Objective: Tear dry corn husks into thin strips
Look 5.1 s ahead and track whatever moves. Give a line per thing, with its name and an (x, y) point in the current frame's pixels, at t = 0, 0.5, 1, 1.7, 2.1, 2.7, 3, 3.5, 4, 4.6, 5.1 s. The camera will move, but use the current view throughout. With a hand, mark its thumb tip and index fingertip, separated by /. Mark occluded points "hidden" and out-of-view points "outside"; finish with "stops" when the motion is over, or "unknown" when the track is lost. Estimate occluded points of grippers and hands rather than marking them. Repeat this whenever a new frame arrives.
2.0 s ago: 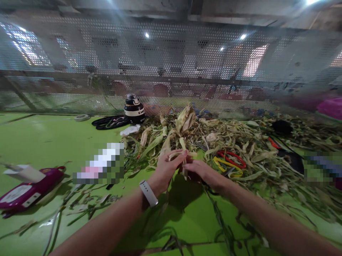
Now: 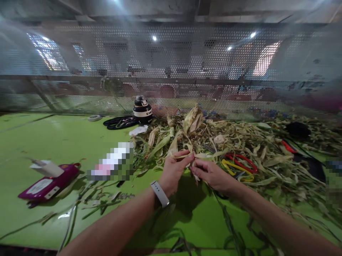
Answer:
pale dry corn husk piece: (193, 156) (192, 154) (194, 156) (197, 160) (199, 161) (201, 166) (202, 166) (199, 162) (198, 156) (194, 160) (191, 159)
left hand: (197, 156)/(193, 152) (197, 153)/(194, 153) (197, 154)/(195, 157) (203, 164)/(199, 172) (202, 165)/(199, 169) (209, 172)/(205, 182) (207, 172)/(204, 181) (203, 165)/(201, 171) (198, 158)/(199, 159) (195, 155)/(194, 161) (192, 157)/(192, 153)
right hand: (190, 168)/(196, 177) (194, 159)/(196, 173) (196, 159)/(204, 170) (200, 154)/(203, 166) (201, 151)/(206, 166) (196, 159)/(194, 161) (199, 154)/(197, 160) (200, 158)/(207, 167) (205, 146)/(207, 159) (198, 166)/(203, 168) (195, 164)/(194, 164)

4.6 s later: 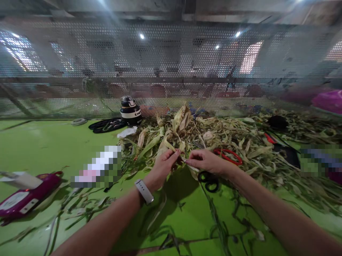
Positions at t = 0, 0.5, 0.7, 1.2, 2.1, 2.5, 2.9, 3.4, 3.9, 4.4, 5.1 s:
pale dry corn husk piece: (182, 157) (180, 156) (179, 154) (179, 155) (183, 150) (184, 151) (183, 151) (183, 153) (183, 153) (179, 151) (184, 151)
left hand: (183, 152)/(182, 158) (180, 155)/(181, 151) (180, 162)/(185, 159) (180, 169)/(182, 160) (181, 155)/(179, 151) (185, 157)/(182, 154) (184, 157)/(180, 154) (184, 158)/(183, 157) (186, 158)/(187, 158) (181, 151)/(178, 153) (186, 157)/(183, 160)
right hand: (185, 163)/(191, 164) (184, 161)/(182, 161) (184, 162)/(183, 159) (183, 163)/(184, 162) (186, 153)/(188, 156) (186, 153)/(186, 158) (185, 153)/(188, 153) (186, 153)/(190, 156) (185, 156)/(189, 159) (183, 160)/(183, 162) (188, 154)/(188, 156)

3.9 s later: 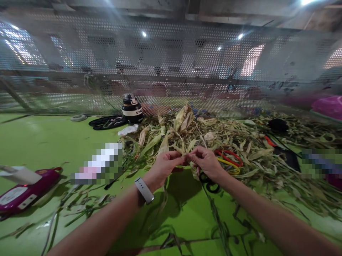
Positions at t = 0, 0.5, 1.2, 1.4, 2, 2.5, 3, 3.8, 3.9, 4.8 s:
left hand: (188, 158)/(189, 158) (183, 151)/(180, 153) (189, 156)/(185, 160) (189, 160)/(186, 164) (187, 162)/(188, 165) (186, 159)/(188, 156) unknown

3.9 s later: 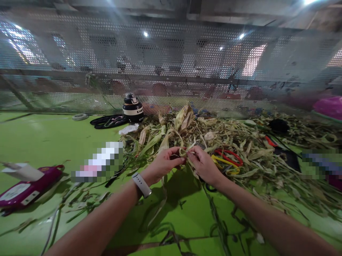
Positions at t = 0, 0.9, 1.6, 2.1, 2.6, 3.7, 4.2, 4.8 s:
left hand: (189, 160)/(190, 151) (183, 162)/(191, 154) (185, 151)/(186, 148) (184, 152)/(182, 148) (184, 156)/(186, 154) (181, 150)/(179, 148) (184, 152)/(180, 149) (187, 156)/(186, 152)
right hand: (188, 153)/(187, 156) (187, 155)/(186, 158) (187, 152)/(188, 154) (187, 150)/(189, 155) (189, 156)/(185, 155) (190, 153)/(189, 148) (188, 153)/(187, 155) (189, 152)/(189, 154)

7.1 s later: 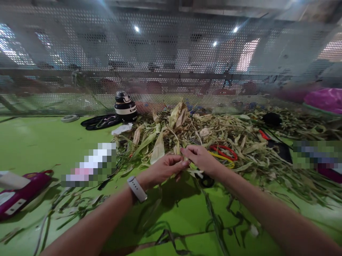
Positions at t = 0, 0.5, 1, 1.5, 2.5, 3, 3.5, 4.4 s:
pale dry corn husk piece: (182, 156) (180, 152) (183, 148) (180, 146) (182, 147) (181, 147) (183, 146) (183, 152)
left hand: (190, 163)/(185, 174) (185, 153)/(183, 162) (184, 153)/(184, 156) (180, 150)/(181, 147) (181, 151)/(181, 149) (182, 152)/(185, 155) (185, 157)/(187, 150) unknown
right hand: (181, 150)/(190, 159) (184, 146)/(191, 159) (191, 137)/(194, 156) (182, 147)/(183, 158) (186, 149)/(188, 158) (183, 152)/(184, 154) (186, 149)/(186, 153) (186, 145)/(187, 148)

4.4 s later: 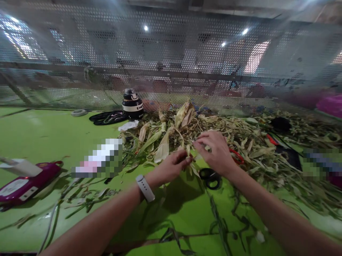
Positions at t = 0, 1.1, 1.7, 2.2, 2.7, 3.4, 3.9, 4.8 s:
pale dry corn husk piece: (189, 152) (189, 154) (185, 147) (184, 145) (183, 149) (183, 149) (190, 156) (190, 159)
right hand: (193, 146)/(193, 148) (189, 147)/(196, 158) (185, 152)/(192, 165) (195, 144)/(194, 154) (181, 161)/(183, 169) (186, 153)/(190, 166) (193, 148)/(200, 162) (188, 149)/(185, 153)

